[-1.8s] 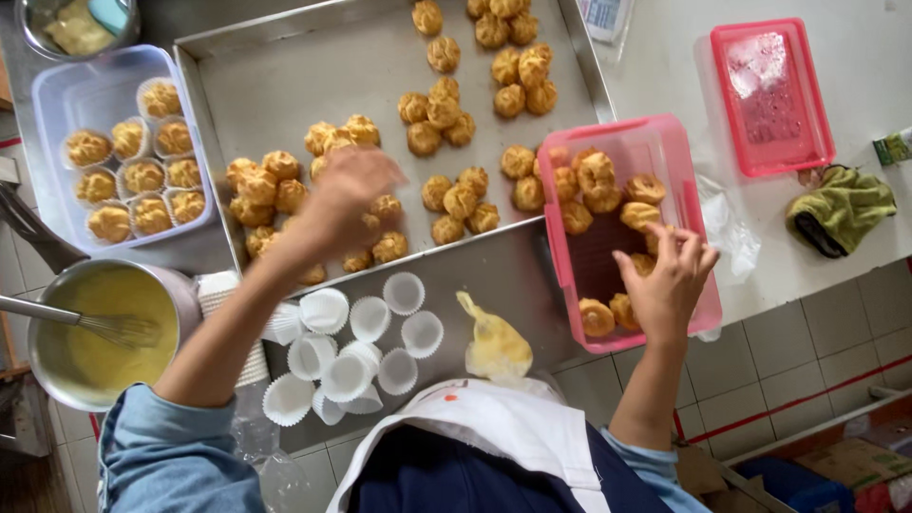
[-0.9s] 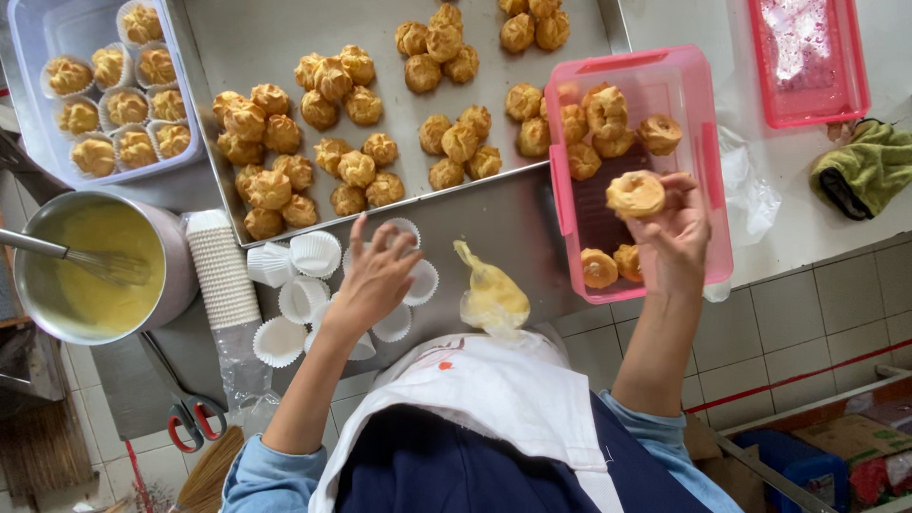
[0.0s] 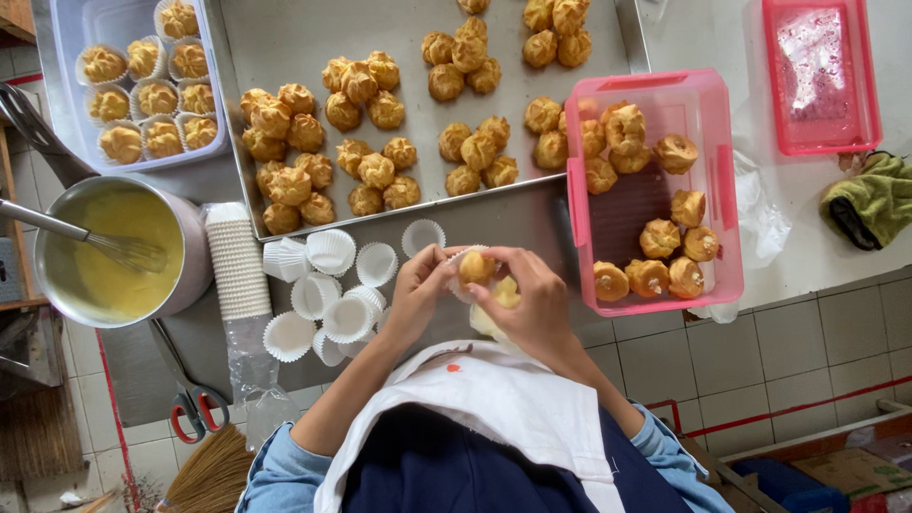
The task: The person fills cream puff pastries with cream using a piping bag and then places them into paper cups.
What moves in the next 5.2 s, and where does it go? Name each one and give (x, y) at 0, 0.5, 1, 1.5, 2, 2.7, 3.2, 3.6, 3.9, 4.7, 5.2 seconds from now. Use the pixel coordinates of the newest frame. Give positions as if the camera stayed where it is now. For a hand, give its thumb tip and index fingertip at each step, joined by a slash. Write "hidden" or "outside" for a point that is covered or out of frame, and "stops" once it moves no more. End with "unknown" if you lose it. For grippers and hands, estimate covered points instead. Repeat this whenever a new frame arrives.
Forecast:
golden cream puff: (476, 266) (453, 247) (121, 5) (139, 2) (130, 1) (127, 24) stops
golden cream puff: (688, 208) (688, 208) (688, 208) (688, 208) (688, 208) (688, 208) (688, 208) (692, 215) (718, 214) (459, 287) (414, 271)
white paper cup: (460, 268) (453, 244) (122, 9) (138, 7) (134, 16) (127, 29) stops
white paper cup: hidden hidden hidden hidden hidden hidden (415, 348) (415, 348) (415, 348) (438, 290) (408, 272)
left hand: (451, 266)/(445, 277) (466, 296)/(439, 222) (154, 47)/outside outside outside (413, 265)/(406, 257) (404, 281)/(420, 287) (408, 314)/(429, 297) (388, 323)/(403, 299) (432, 288)/(434, 269) (397, 270)/(400, 275)
right hand: (475, 285)/(487, 252) (447, 265)/(462, 232) (464, 228)/(468, 195) (506, 199)/(510, 178) (524, 202)/(528, 184) (673, 258)/(709, 251) (621, 249)/(657, 231) (690, 232)/(700, 196) (733, 215)/(745, 194) (460, 299)/(476, 271) (408, 305)/(413, 269)

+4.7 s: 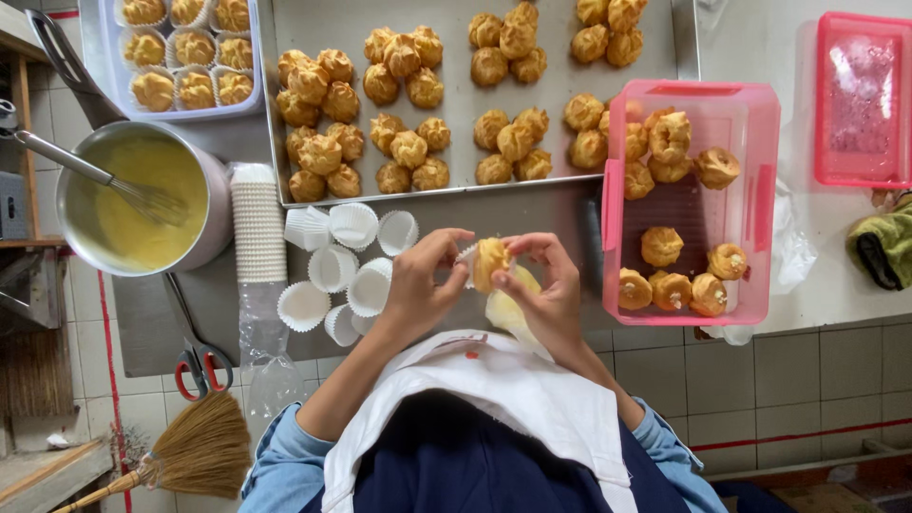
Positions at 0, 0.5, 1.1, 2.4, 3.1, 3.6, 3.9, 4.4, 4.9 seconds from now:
golden cream puff: (490, 264) (445, 243) (324, 135) outside stops
white paper cup: (469, 264) (443, 241) (307, 138) outside stops
left hand: (462, 263)/(466, 244) (430, 240)/(431, 246) (250, 284)/(253, 282) (349, 325)/(319, 326) (331, 322)/(301, 320) (291, 309)/(252, 314) (349, 300)/(322, 295) (463, 287)/(460, 277) (425, 270)/(420, 247)
right hand: (493, 275)/(511, 249) (437, 275)/(449, 239) (336, 165)/(310, 116) outside (262, 25)/outside (336, 80)/(274, 74) (753, 145)/(772, 97) (739, 268)/(785, 257) (713, 240)/(764, 239)

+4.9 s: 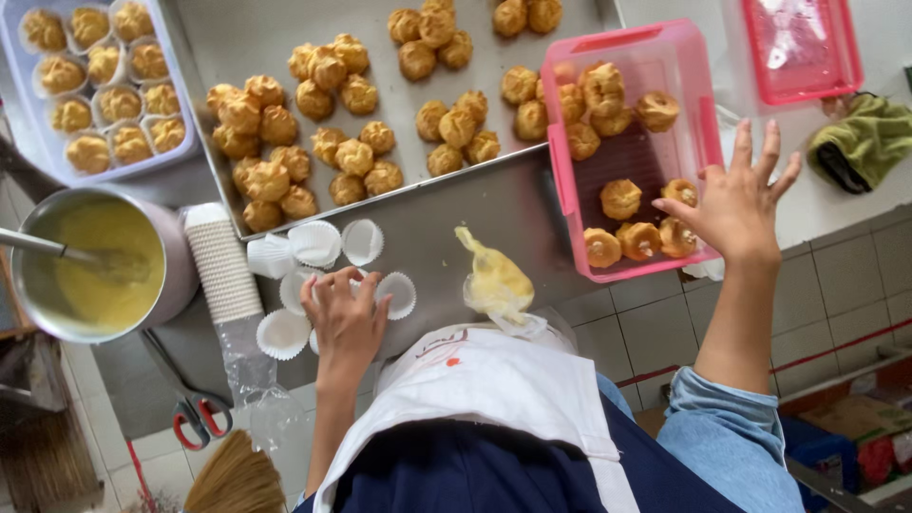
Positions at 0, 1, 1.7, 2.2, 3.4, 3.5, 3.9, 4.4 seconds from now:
golden cream puff: (680, 194) (471, 288) (425, 282) (196, 197) outside outside outside hidden
white paper cup: (395, 295) (438, 266) (433, 264) (249, 186) outside (72, 2) hidden hidden
left hand: (386, 297)/(377, 276) (422, 272)/(412, 268) (417, 264)/(420, 266) (299, 310)/(294, 297) (271, 323)/(253, 311) (272, 327)/(258, 318) (274, 410)/(259, 402) outside
right hand: (659, 206)/(706, 195) (471, 313)/(473, 255) (429, 307)/(423, 263) (288, 199)/(259, 162) (173, 41)/outside (188, 86)/(122, 33) outside outside

